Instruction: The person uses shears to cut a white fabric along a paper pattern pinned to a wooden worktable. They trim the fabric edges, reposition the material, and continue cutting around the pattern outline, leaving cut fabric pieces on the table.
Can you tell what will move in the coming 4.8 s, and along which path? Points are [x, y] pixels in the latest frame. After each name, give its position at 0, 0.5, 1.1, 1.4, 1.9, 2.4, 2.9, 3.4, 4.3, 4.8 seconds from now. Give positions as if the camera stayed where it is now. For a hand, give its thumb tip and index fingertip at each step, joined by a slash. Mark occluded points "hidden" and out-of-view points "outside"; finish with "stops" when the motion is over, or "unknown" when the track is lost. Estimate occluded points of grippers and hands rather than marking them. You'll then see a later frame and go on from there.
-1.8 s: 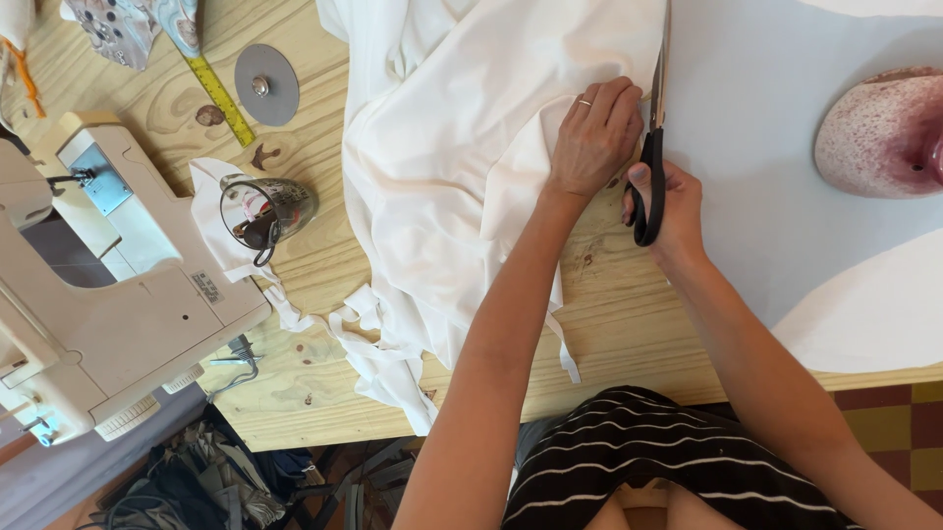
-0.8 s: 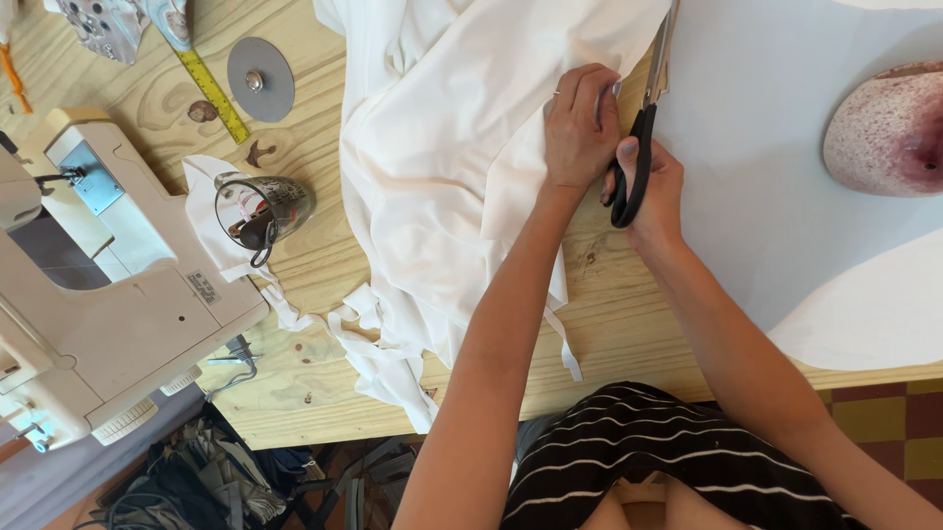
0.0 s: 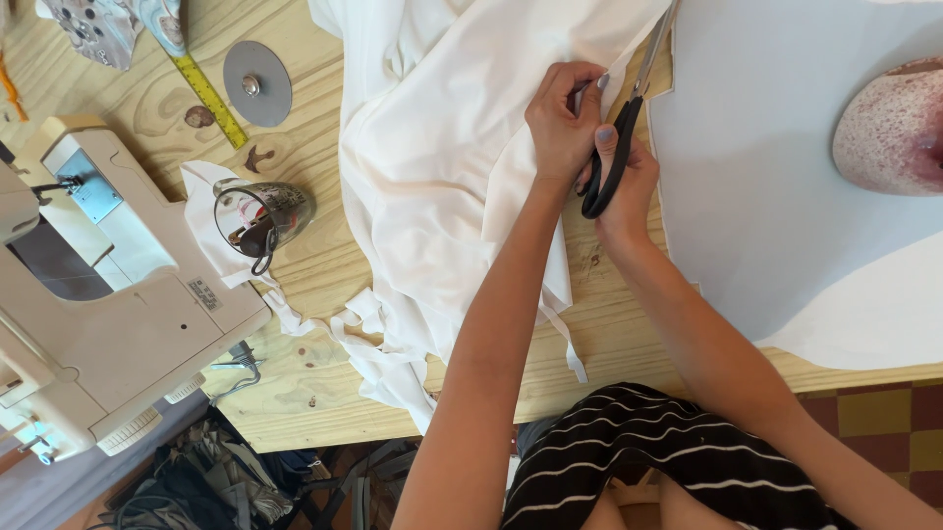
black-handled fabric shears: [635, 100] [636, 98] [618, 172] [661, 337] outside outside outside outside outside outside
large white fabric: [460, 159] [458, 158] [457, 158] [457, 135] outside stops
left hand: [595, 81]/[604, 79] [589, 81]/[597, 79] [583, 82]/[593, 71] [594, 82]/[598, 50] [746, 252]/[766, 239] outside outside outside outside outside
right hand: [605, 124]/[598, 160] [603, 122]/[597, 155] [595, 195]/[594, 209] [640, 373]/[646, 358] [881, 483]/[901, 456] outside outside outside outside outside

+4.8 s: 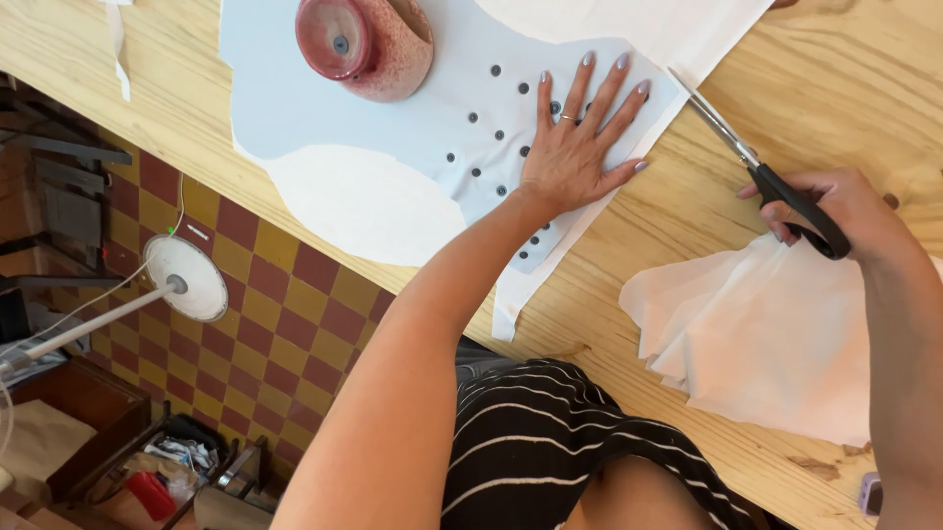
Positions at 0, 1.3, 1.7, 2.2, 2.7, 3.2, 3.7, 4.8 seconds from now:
black-handled fabric shears: [757, 168] [739, 152] [745, 158] [732, 150] [719, 147] [715, 146] [710, 143] [710, 128]
right hand: [761, 207]/[747, 200] [751, 197]/[736, 189] [751, 206]/[747, 201] [741, 204]/[729, 186] [718, 202]/[718, 185] [721, 197]/[710, 183] [705, 193]/[707, 180] [717, 181]/[709, 161]

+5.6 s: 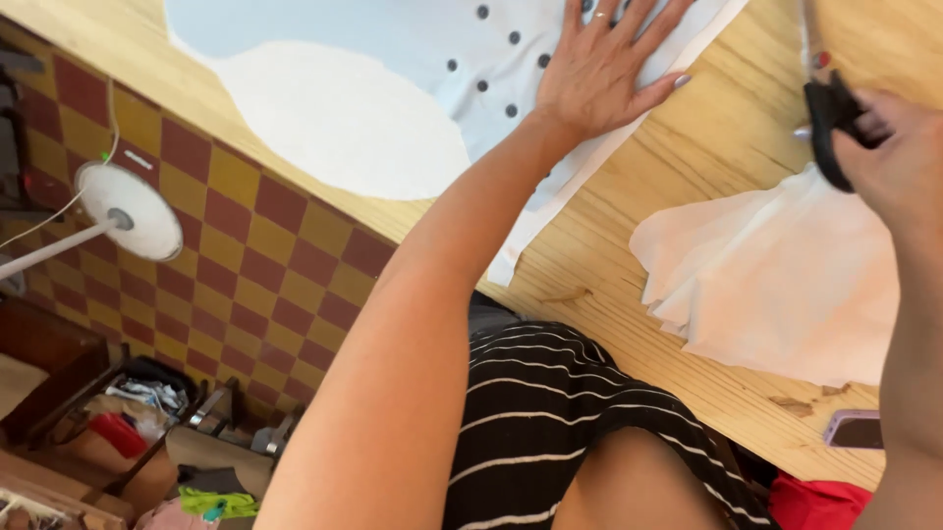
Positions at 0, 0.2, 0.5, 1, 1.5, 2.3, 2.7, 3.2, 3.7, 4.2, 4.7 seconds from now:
black-handled fabric shears: [819, 74] [826, 58] [825, 54] [845, 44] [837, 62] [907, 107] [849, 87] [848, 70] [887, 120] [839, 106] [806, 66]
left hand: [688, 72]/outside [690, 75]/outside [694, 71]/outside [698, 76]/outside [692, 24]/outside unknown
right hand: [801, 120]/[820, 105] [845, 114]/[883, 85] [847, 118]/[882, 71] [881, 107]/[907, 85] [833, 145]/[872, 72] [848, 191]/[863, 142] [879, 186]/[853, 88] [871, 134]/[847, 85] [878, 176]/[859, 139] [844, 156]/[832, 128] [801, 111]/[803, 99]

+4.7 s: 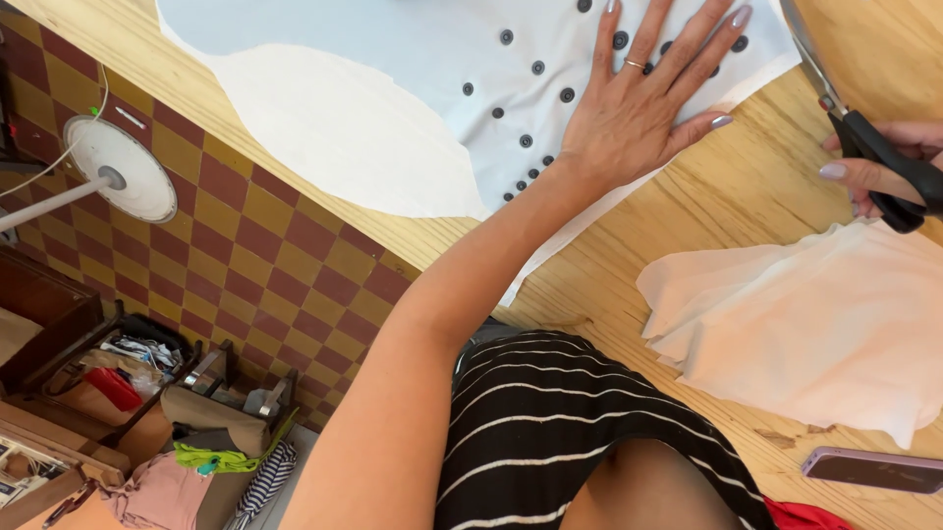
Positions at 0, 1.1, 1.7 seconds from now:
black-handled fabric shears: [837, 112] [830, 104] [828, 95]

